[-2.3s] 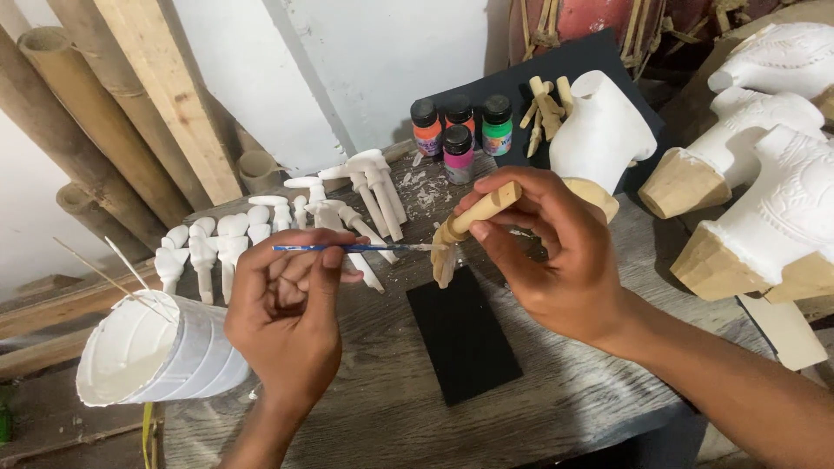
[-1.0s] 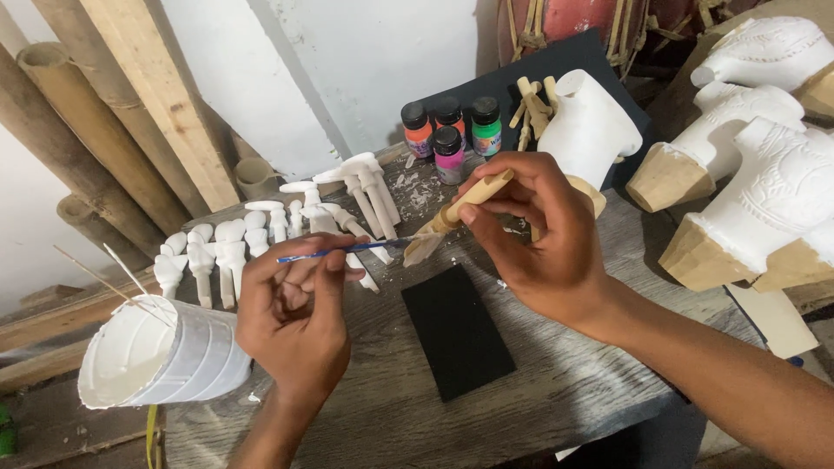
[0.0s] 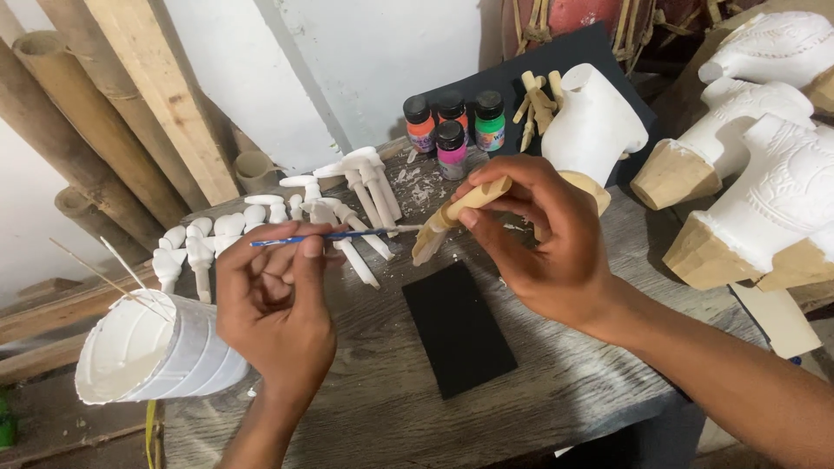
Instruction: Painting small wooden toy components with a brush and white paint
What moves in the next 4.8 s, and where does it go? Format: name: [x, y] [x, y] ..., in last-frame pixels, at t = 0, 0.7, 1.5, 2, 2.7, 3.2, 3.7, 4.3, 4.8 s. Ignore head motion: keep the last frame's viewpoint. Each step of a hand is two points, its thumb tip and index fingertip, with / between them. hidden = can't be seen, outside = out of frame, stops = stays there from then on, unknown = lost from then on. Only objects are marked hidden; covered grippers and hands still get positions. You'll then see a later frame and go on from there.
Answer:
thin blue paintbrush: [335, 236] [342, 241] [348, 252] [352, 253] [355, 249] [352, 244] [351, 248] [340, 251] [355, 251]
left hand: [307, 244]/[285, 235] [322, 245]/[301, 235] [327, 256]/[314, 246] [333, 260]/[317, 252] [334, 255]/[318, 247] [330, 251]/[320, 242] [330, 251]/[318, 244] [314, 254]/[300, 247] [336, 252]/[327, 247]

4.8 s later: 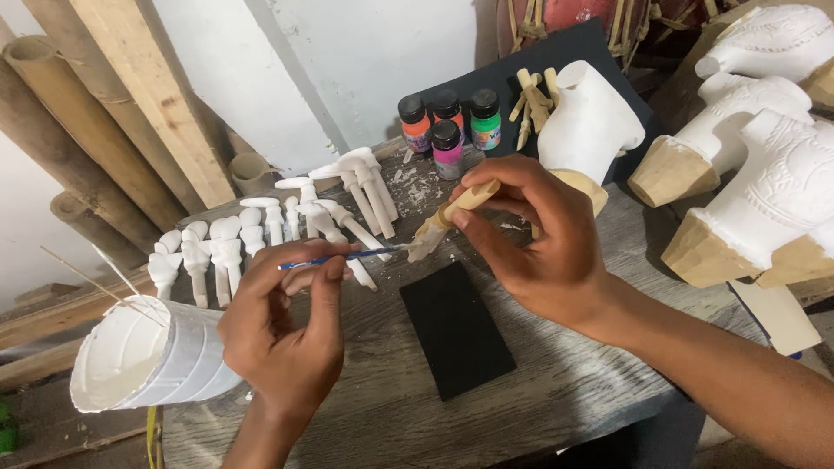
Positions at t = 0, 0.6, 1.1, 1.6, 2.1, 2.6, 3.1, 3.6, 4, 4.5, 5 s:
left hand: [328, 257]/[319, 252] [339, 257]/[318, 261] [346, 259]/[325, 263] [338, 260]/[316, 266] [340, 254]/[318, 262] [345, 262]/[321, 273] [342, 260]/[325, 262] [326, 255]/[309, 258] [336, 256]/[333, 259] [328, 264]/[319, 256] [336, 257]/[338, 261]

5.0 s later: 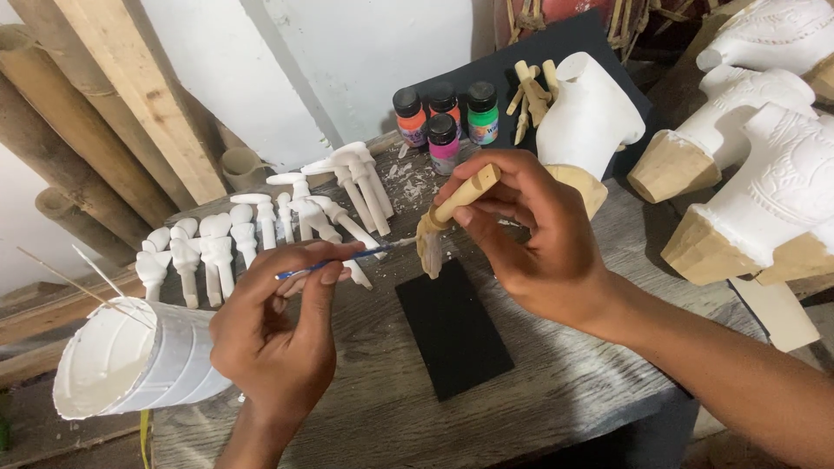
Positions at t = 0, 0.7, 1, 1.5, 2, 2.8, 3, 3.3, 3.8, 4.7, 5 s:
thin blue paintbrush: [347, 257] [343, 260] [340, 263] [355, 268] [342, 263] [339, 262] [338, 252] [341, 261] [356, 267] [327, 254] [326, 251]
left hand: [327, 258]/[330, 262] [324, 260]/[318, 261] [322, 262]/[313, 263] [348, 270]/[337, 275] [324, 263]/[312, 267] [320, 262]/[310, 263] [315, 251]/[308, 262] [325, 266]/[311, 266] [341, 271]/[331, 278] [304, 258]/[291, 263] [302, 256]/[298, 255]

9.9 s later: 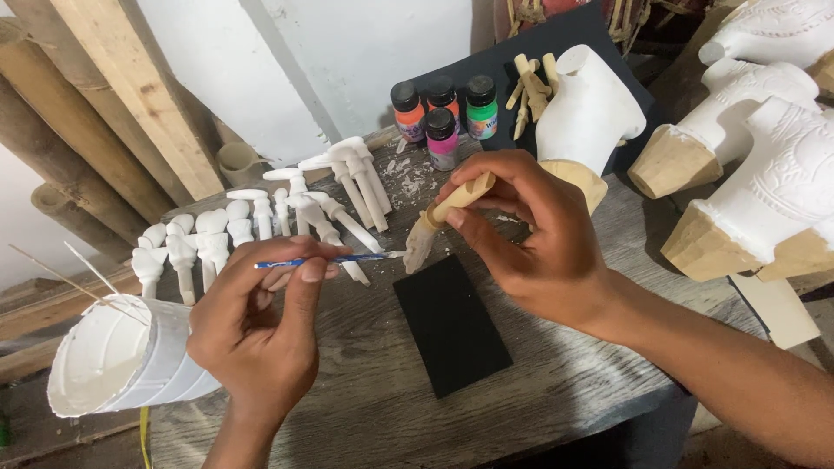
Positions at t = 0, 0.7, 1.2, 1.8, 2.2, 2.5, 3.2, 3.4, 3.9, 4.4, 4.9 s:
thin blue paintbrush: [331, 259] [327, 257] [319, 259] [323, 264] [334, 262] [323, 278] [314, 262] [324, 256] [322, 257] [332, 257] [321, 256]
left hand: [310, 257]/[306, 256] [309, 260]/[300, 259] [296, 261]/[288, 262] [310, 259]/[303, 262] [316, 264]/[313, 270] [308, 272]/[303, 275] [291, 261]/[286, 255] [301, 262]/[293, 256] [301, 262]/[297, 261] [307, 260]/[311, 256] [293, 260]/[293, 248]

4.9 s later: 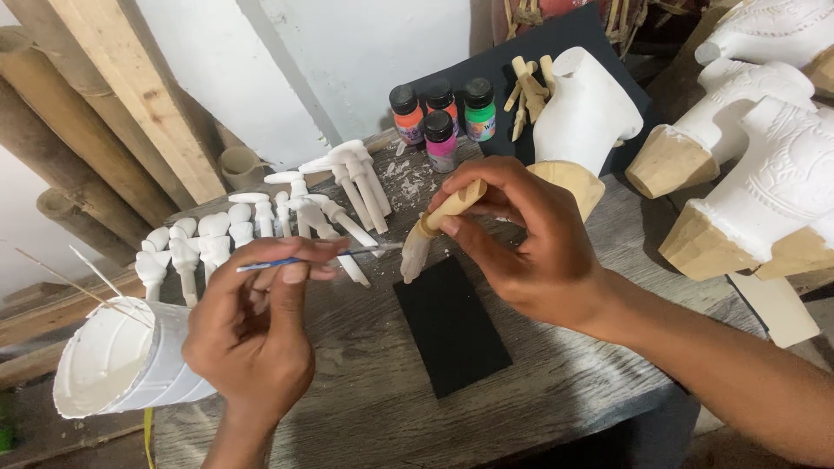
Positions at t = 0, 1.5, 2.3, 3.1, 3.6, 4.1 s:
thin blue paintbrush: [321, 257] [324, 267] [324, 255] [331, 252] [62, 261] [39, 326]
left hand: [294, 261]/[293, 249] [308, 262]/[300, 259] [303, 259]/[293, 257] [309, 255]/[300, 254] [11, 261]/[14, 247] outside
right hand: [445, 224]/[447, 192] [446, 226]/[446, 191] [450, 221]/[448, 186] [451, 215]/[453, 183] [460, 206]/[464, 179] [460, 212]/[465, 182]

